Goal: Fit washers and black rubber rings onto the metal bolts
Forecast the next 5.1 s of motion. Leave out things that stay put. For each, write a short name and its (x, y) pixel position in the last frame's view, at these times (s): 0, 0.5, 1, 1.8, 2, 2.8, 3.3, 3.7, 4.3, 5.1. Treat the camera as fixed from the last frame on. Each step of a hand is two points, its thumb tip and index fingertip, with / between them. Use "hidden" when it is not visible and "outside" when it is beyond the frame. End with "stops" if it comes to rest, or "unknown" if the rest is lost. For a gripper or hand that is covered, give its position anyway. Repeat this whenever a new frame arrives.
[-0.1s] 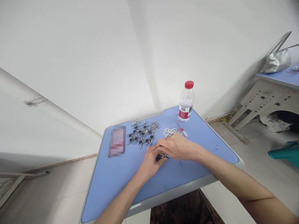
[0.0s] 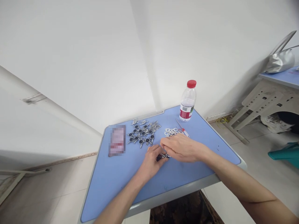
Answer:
bunch of metal bolts: (163, 156) (163, 156) (163, 157) (161, 154) (160, 152) (159, 151) (163, 157) stops
single metal bolt: hidden (163, 145) (162, 143) (167, 137) (167, 136) (165, 141) (163, 145) stops
left hand: (168, 157)/(167, 156) (167, 158)/(166, 157) (166, 158)/(167, 158) (161, 156)/(163, 152) (163, 156)/(162, 151) (164, 155)/(162, 149) (167, 160)/(167, 157) (166, 160)/(167, 155) (167, 158)/(167, 157) (166, 157)/(166, 158)
right hand: (166, 147)/(167, 150) (166, 146)/(171, 150) (160, 143)/(170, 149) (169, 122)/(168, 132) (168, 122)/(168, 133) (163, 135)/(165, 139) (167, 143)/(167, 145) (169, 145)/(168, 149) (169, 146)/(169, 150) (164, 146)/(173, 151)

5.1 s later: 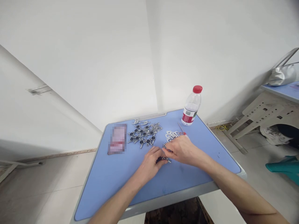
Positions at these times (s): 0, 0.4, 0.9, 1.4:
right hand: (165, 148)/(174, 154) (166, 151)/(166, 151) (172, 151)/(173, 154) (164, 150)/(170, 153)

